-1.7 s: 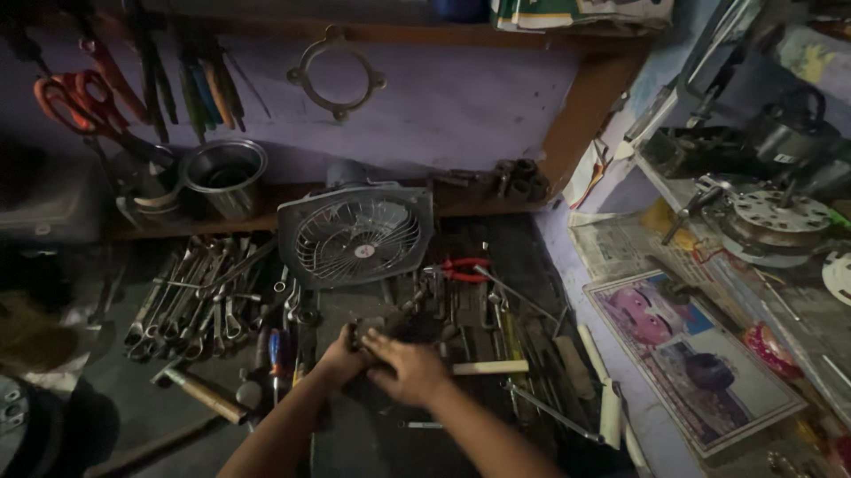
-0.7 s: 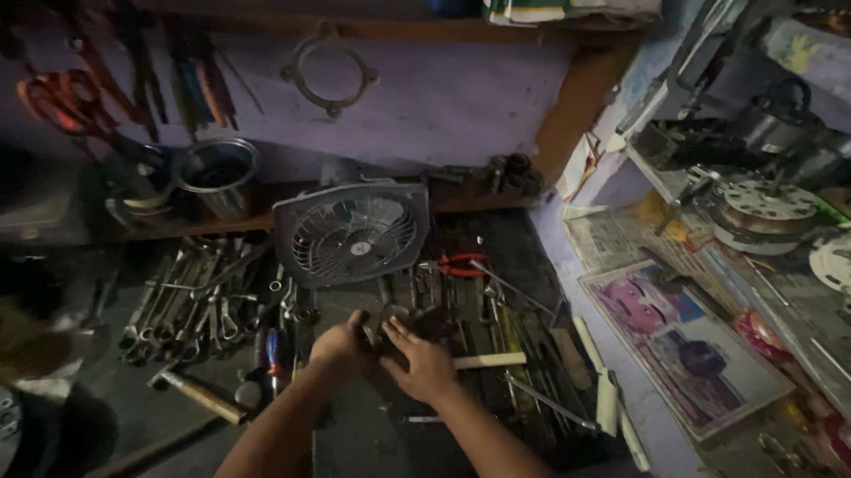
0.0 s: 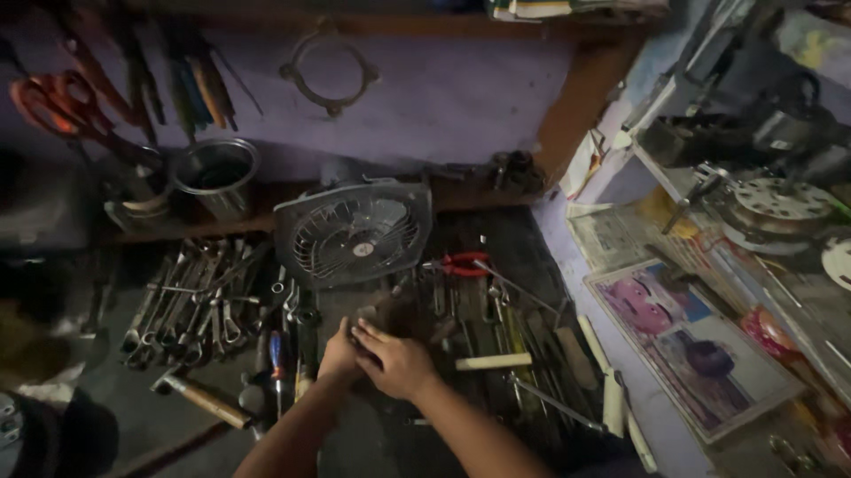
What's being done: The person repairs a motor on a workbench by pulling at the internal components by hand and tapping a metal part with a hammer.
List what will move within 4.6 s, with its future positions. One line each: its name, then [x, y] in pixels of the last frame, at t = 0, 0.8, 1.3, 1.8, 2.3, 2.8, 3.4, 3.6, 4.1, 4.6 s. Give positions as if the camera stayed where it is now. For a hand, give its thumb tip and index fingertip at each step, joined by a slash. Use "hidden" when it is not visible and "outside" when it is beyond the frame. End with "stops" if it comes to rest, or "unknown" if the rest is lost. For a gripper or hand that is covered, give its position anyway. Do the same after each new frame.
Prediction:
left hand: [376, 345]/[344, 310] [365, 359]/[348, 313] [365, 358]/[347, 316] [371, 352]/[351, 310] [374, 352]/[349, 310] [371, 355]/[348, 314] [373, 357]/[347, 314] [373, 354]/[348, 310] [380, 355]/[350, 310] [368, 355]/[344, 309]
right hand: [358, 360]/[354, 327] [377, 336]/[376, 307] [373, 340]/[374, 310] [380, 332]/[384, 299] [387, 328]/[400, 295] [386, 320]/[384, 297] [381, 333]/[376, 303] [381, 335]/[380, 311] [383, 346]/[386, 305] [369, 378]/[361, 346]

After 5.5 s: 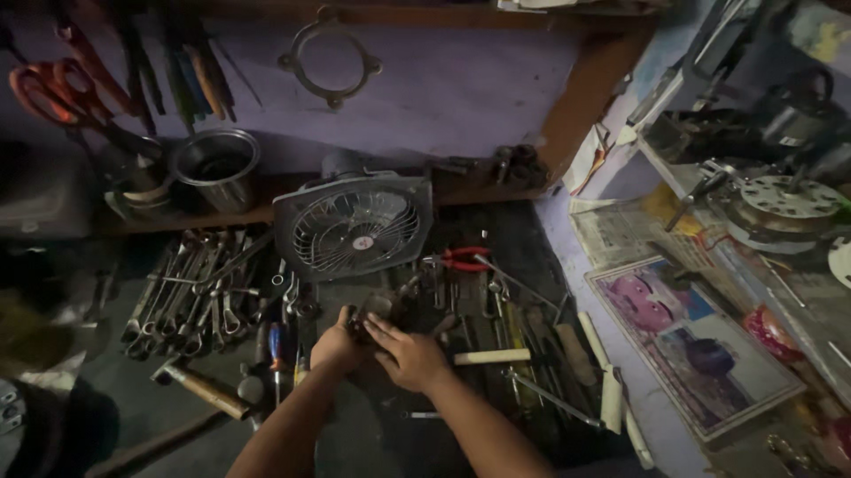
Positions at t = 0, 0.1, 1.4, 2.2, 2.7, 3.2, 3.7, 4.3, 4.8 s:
right hand: [379, 358]/[367, 322] [388, 337]/[382, 305] [380, 330]/[386, 298] [371, 354]/[362, 328] [374, 350]/[369, 333] [384, 313]/[387, 292] [344, 350]/[345, 311] [363, 317]/[381, 281] [345, 350]/[345, 310]

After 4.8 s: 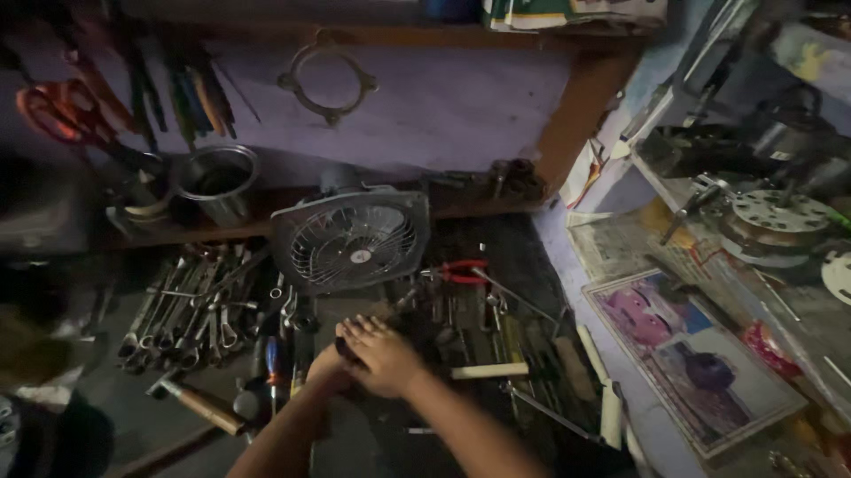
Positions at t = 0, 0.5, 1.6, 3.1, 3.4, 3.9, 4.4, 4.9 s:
metal motor rotor with shaft: [365, 340] [363, 341] [369, 328] [373, 318] [365, 324] [374, 340] [386, 276] [374, 275]
brown sandpaper piece: hidden hidden [401, 321] [459, 326] stops
left hand: [371, 362]/[340, 325] [373, 362]/[338, 325] [380, 362]/[332, 320] [309, 332]/[314, 306] [305, 335]/[308, 321] [302, 340]/[304, 336] [325, 294]/[318, 282] [384, 272]/[382, 238]
right hand: [342, 364]/[342, 324] [368, 336]/[377, 299] [385, 343]/[399, 316] [448, 328]/[460, 324] [380, 311]/[408, 307] [374, 325]/[390, 312] [373, 305]/[394, 260] [359, 309]/[370, 276]

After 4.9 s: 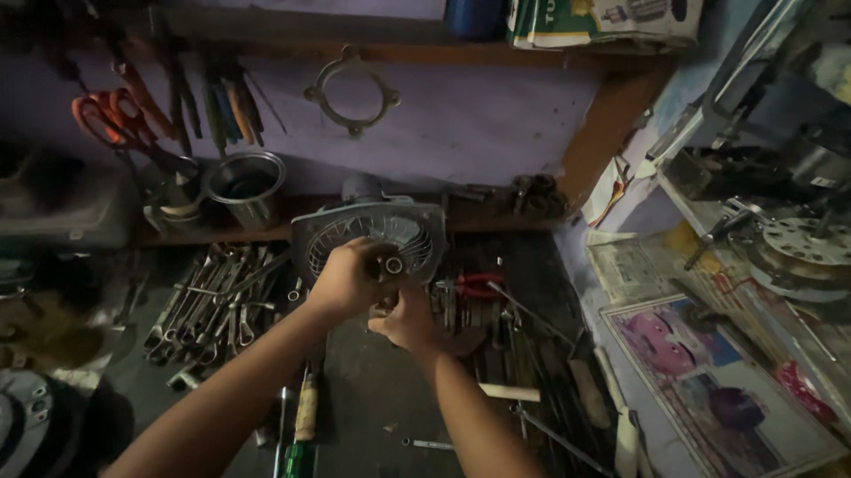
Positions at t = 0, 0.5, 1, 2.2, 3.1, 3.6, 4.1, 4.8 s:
metal motor rotor with shaft: [387, 285] [390, 289] [382, 293] [381, 297] [404, 296] [405, 298] [407, 300] [397, 293]
hammer with pale handle: [496, 390] [496, 390] [496, 390] [496, 390] [474, 324] [462, 290] [452, 296] [453, 282]
left hand: [397, 284]/[397, 250] [401, 281]/[400, 263] [396, 288]/[397, 262] [398, 285]/[401, 272] [413, 295]/[410, 277] [415, 296]/[412, 271] [418, 299]/[416, 275] [402, 291]/[402, 266]
right hand: [372, 318]/[386, 287] [376, 322]/[393, 280] [369, 327]/[386, 268] [372, 332]/[381, 292] [476, 329]/[477, 326] [462, 296]/[460, 285] [457, 296]/[464, 280] [451, 288]/[454, 274]

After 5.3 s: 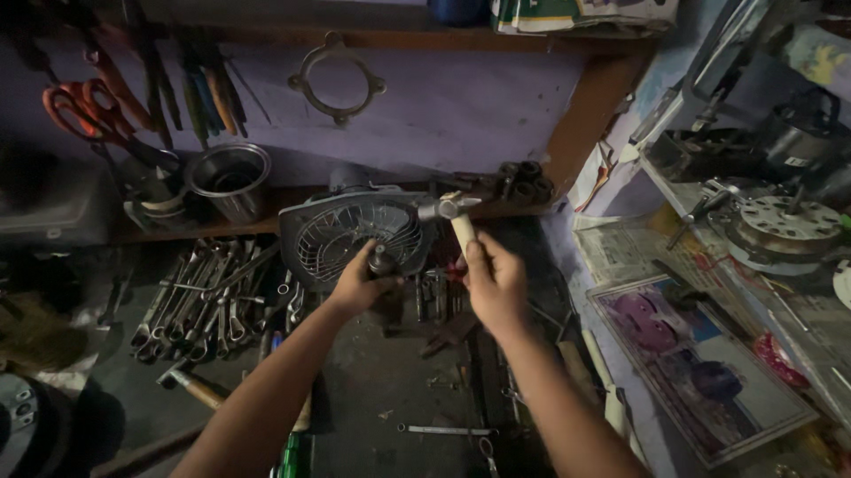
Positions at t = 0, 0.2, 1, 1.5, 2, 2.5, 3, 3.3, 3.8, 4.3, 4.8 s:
metal motor rotor with shaft: [386, 283] [386, 282] [390, 284] [362, 277] [375, 281] [396, 285] [394, 285] [389, 291] [391, 279] stops
hammer with pale handle: [467, 239] [433, 272] [496, 237] [484, 244] [429, 257] [471, 241] [483, 258] [458, 287] [458, 287] [462, 254] [469, 302]
left hand: [398, 282]/[374, 237] [398, 286]/[379, 240] [403, 287]/[388, 243] [365, 267]/[347, 237] [374, 271]/[352, 239] [399, 280]/[380, 242] [397, 282]/[386, 248] [396, 277]/[384, 245] [392, 273]/[377, 235] [392, 275]/[385, 240] [396, 277]/[385, 238]
right hand: [466, 249]/[458, 240] [437, 276]/[443, 264] [484, 250]/[473, 241] [489, 258]/[483, 234] [435, 266]/[434, 246] [475, 255]/[467, 240] [481, 276]/[474, 257] [462, 287]/[463, 270] [461, 290]/[463, 272] [462, 263]/[457, 251] [473, 307]/[477, 297]

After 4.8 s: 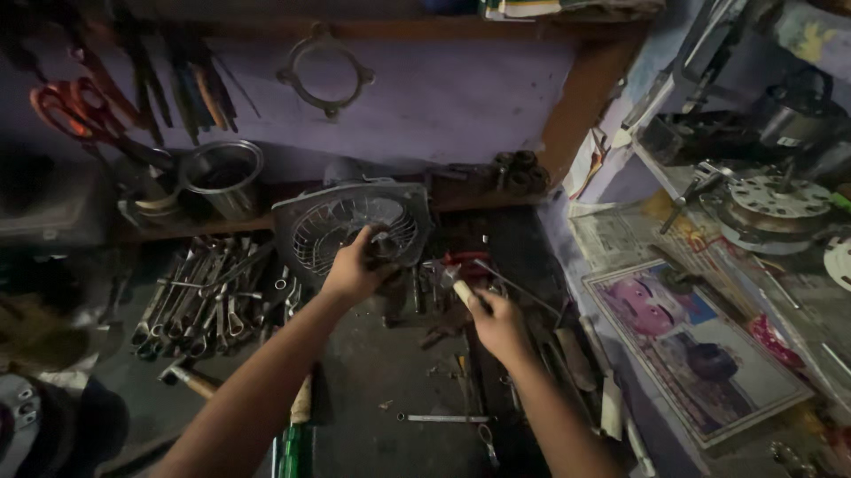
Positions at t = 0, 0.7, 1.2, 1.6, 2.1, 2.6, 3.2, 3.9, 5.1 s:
metal motor rotor with shaft: [386, 274] [371, 270] [380, 260] [360, 256] [395, 276] [403, 310] [405, 278] [402, 275] [429, 289]
hammer with pale handle: [465, 293] [422, 369] [414, 362] stops
short metal pipe: hidden hidden hidden hidden hidden hidden [442, 241] [411, 237] [450, 328]
left hand: [392, 270]/[380, 232] [367, 243]/[363, 231] [397, 260]/[394, 249] [404, 278]/[404, 262] [407, 284]/[412, 259] [416, 331]/[423, 294] [413, 294]/[420, 255] [416, 287]/[422, 256] [434, 288]/[428, 256]
right hand: [469, 298]/[474, 288] [422, 381]/[423, 355] [365, 251]/[365, 234] [336, 247]/[342, 244] [443, 204]/[447, 199] [444, 228]/[447, 219] [421, 257]/[424, 241] [394, 263]/[403, 247] [437, 335]/[444, 334]

